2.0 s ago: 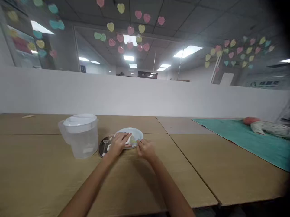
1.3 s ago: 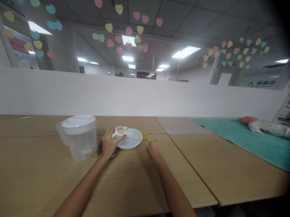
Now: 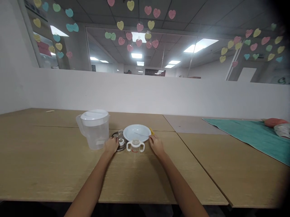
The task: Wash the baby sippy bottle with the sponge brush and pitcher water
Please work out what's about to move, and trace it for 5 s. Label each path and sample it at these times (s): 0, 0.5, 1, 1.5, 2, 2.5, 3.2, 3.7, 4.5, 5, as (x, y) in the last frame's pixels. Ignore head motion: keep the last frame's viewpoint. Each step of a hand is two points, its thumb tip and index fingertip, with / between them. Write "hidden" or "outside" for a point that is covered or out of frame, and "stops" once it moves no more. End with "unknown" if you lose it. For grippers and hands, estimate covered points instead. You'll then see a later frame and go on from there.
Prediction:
thin wire straw brush: (142, 135) (142, 136) (136, 131) (134, 129) (133, 129) (134, 129) (133, 130) (135, 129) (132, 132) (129, 131)
sippy straw with spout and weighted end: (116, 138) (116, 138) (126, 124) (129, 133) stops
left hand: (118, 138)/(117, 140) (119, 138)/(117, 140) (126, 128)/(126, 125) (130, 134)/(132, 135) (130, 135)/(132, 135) (131, 135)/(132, 137) stops
right hand: (150, 138)/(148, 137) (150, 136)/(149, 134) (142, 132)/(140, 130) (138, 122)/(136, 125) (137, 120)/(135, 128) (139, 119)/(138, 127) (137, 121)/(136, 128) (141, 119)/(139, 125) (131, 129)/(131, 132) (129, 127)/(130, 135)

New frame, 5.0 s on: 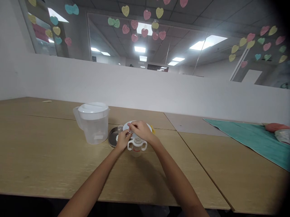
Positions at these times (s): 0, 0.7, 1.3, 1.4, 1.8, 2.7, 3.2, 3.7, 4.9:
thin wire straw brush: (130, 128) (131, 130) hidden hidden hidden (134, 126) (151, 110) (142, 126) (136, 132)
sippy straw with spout and weighted end: (130, 132) (131, 135) (131, 135) (132, 134) (132, 133) (132, 131) (133, 133) (133, 132) (140, 135)
left hand: (132, 133)/(132, 136) (133, 134)/(134, 139) (134, 134)/(133, 139) (134, 134)/(133, 140) (133, 134)/(133, 138) (133, 132)/(133, 136) (133, 133)/(133, 137) (134, 133)/(134, 136) (120, 130)/(121, 133)
right hand: (130, 124)/(131, 131) (129, 125)/(132, 132) (130, 126)/(133, 128) (131, 125)/(134, 128) (130, 129)/(132, 131) (135, 121)/(136, 125) (164, 105)/(161, 109) (151, 124)/(152, 127) (143, 136)/(141, 136)

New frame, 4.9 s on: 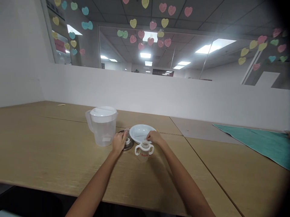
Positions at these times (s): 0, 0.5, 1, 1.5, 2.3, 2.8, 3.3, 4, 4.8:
sippy straw with spout and weighted end: (146, 138) (147, 124) (147, 133) (144, 148) (144, 151) (144, 151) (145, 149) hidden hidden
white screw collar ring: (127, 142) (127, 141) (126, 138) (128, 132) (140, 128) (145, 129) (148, 126) (146, 142) (148, 143)
left hand: (127, 132)/(127, 136) (129, 140)/(129, 138) (126, 136)/(127, 132) (131, 133)/(132, 130) (137, 123)/(137, 124) (138, 130)/(140, 125) (148, 147)/(147, 136) (148, 147)/(146, 143) (148, 151)/(145, 145)
right hand: (149, 139)/(147, 139) (146, 121)/(145, 120) (145, 127)/(146, 123) (143, 145)/(144, 136) (136, 132)/(138, 128) (144, 132)/(146, 129) (145, 126)/(146, 129) (147, 140)/(142, 138) (148, 141)/(145, 140)

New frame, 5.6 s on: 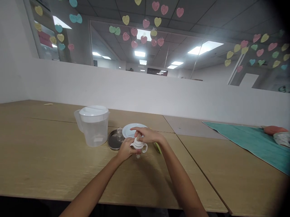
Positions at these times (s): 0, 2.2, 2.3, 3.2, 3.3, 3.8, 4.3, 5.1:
clear dome cap: (119, 132) (119, 132) (119, 132) (128, 132) (134, 134) (139, 138) stops
left hand: (142, 150)/(139, 144) (118, 141)/(121, 130) (119, 138)/(120, 128) (127, 136)/(122, 127) (132, 140)/(129, 130) (138, 144)/(140, 134) (138, 144)/(139, 135) (142, 149)/(136, 132)
right hand: (139, 140)/(131, 131) (133, 147)/(139, 138) (133, 147)/(139, 138) (133, 149)/(139, 138) (133, 149)/(139, 137) (135, 147)/(144, 132) (135, 146)/(143, 133) (140, 144)/(143, 134)

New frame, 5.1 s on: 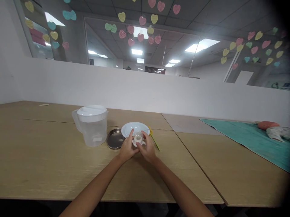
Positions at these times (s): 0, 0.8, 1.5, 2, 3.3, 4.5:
white screw collar ring: (138, 140) (139, 142) (139, 140) (139, 140) (140, 138) (146, 124)
clear dome cap: (138, 137) (140, 137) (146, 135) (144, 133) (133, 132) (133, 132)
right hand: (139, 143)/(142, 132) (140, 139)/(142, 132) (147, 135)/(150, 127) (148, 134)/(145, 131) (141, 142)/(141, 131) (143, 127)/(148, 122)

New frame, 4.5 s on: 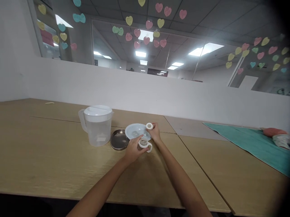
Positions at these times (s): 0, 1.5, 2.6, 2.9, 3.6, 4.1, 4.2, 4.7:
white screw collar ring: (150, 126) (134, 133) (135, 138) (135, 138) (131, 136) (136, 138) stops
left hand: (148, 148)/(143, 135) (137, 139)/(130, 128) (137, 141)/(135, 132) (137, 142)/(135, 133) (134, 136)/(130, 134) (99, 129)/(86, 126) (86, 128)/(75, 126) (92, 110)/(91, 115)
right hand: (147, 129)/(151, 124) (131, 135)/(136, 131) (132, 131)/(136, 138) (134, 128)/(138, 137) (147, 134)/(147, 135) (161, 134)/(159, 135) (165, 135)/(163, 136) (162, 142)/(161, 145)

